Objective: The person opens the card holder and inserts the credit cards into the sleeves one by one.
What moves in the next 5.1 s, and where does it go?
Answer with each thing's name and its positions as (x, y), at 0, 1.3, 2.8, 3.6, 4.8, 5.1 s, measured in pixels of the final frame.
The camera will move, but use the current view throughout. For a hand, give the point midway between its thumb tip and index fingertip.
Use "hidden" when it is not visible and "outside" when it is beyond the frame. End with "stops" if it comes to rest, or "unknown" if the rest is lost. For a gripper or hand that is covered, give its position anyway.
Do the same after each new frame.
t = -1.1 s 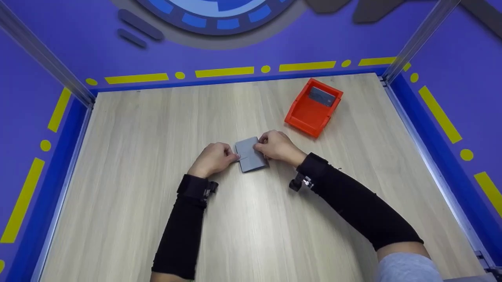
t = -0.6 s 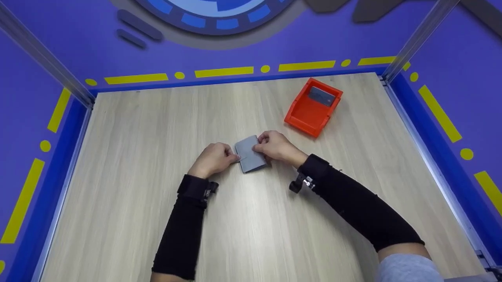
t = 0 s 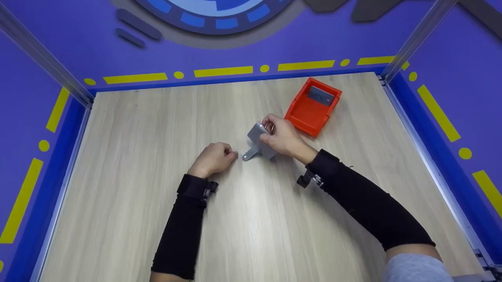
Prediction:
gray card holder with snap strap: (262, 141) (255, 150) stops
left hand: (236, 159) (235, 159) (246, 161) (247, 155) (248, 165) (249, 165)
right hand: (266, 135) (250, 159) (276, 156) (274, 163) (279, 151) (277, 152)

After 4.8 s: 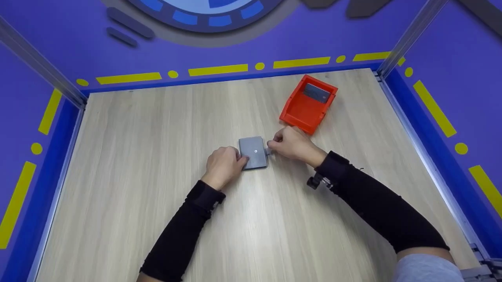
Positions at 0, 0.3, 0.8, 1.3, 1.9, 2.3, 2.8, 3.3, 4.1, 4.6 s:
right hand: (275, 150) (274, 151) (266, 154) (259, 157) (257, 156) stops

